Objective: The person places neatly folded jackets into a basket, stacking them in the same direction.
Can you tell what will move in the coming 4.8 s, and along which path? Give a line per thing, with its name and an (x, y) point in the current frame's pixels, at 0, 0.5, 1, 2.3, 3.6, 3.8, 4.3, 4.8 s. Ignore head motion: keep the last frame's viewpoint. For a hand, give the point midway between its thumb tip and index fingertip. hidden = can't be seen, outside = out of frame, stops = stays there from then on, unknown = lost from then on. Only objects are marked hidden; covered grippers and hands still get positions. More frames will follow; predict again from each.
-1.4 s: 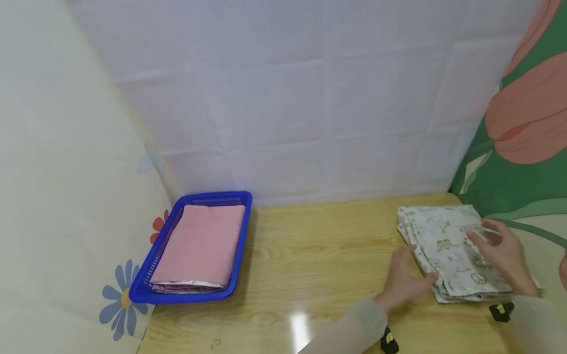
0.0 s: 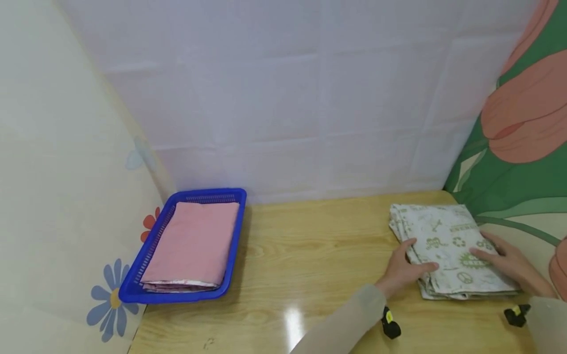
folded white jacket with green print: (449, 249) (449, 252) (449, 253) (429, 239) (397, 230) (391, 229) (375, 226) (359, 222)
left hand: (417, 251) (418, 253) (415, 252) (395, 231) (361, 221) (356, 220) (338, 217) (321, 211)
right hand: (470, 237) (465, 238) (464, 238) (446, 227) (417, 220) (409, 221) (393, 219) (377, 215)

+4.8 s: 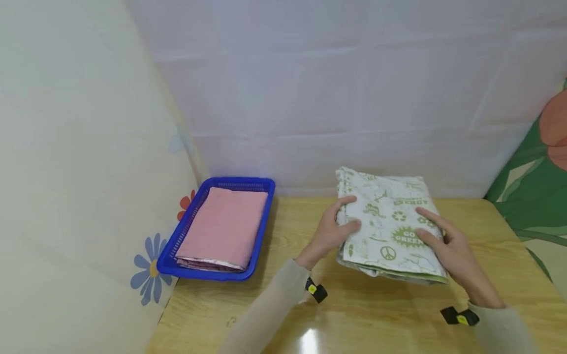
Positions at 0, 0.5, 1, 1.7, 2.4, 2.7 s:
folded white jacket with green print: (388, 223) (371, 219) (350, 217) (322, 212) (293, 210) (283, 208)
left hand: (348, 208) (332, 206) (309, 204) (281, 201) (253, 200) (243, 199)
right hand: (408, 217) (391, 214) (368, 211) (342, 203) (313, 200) (301, 199)

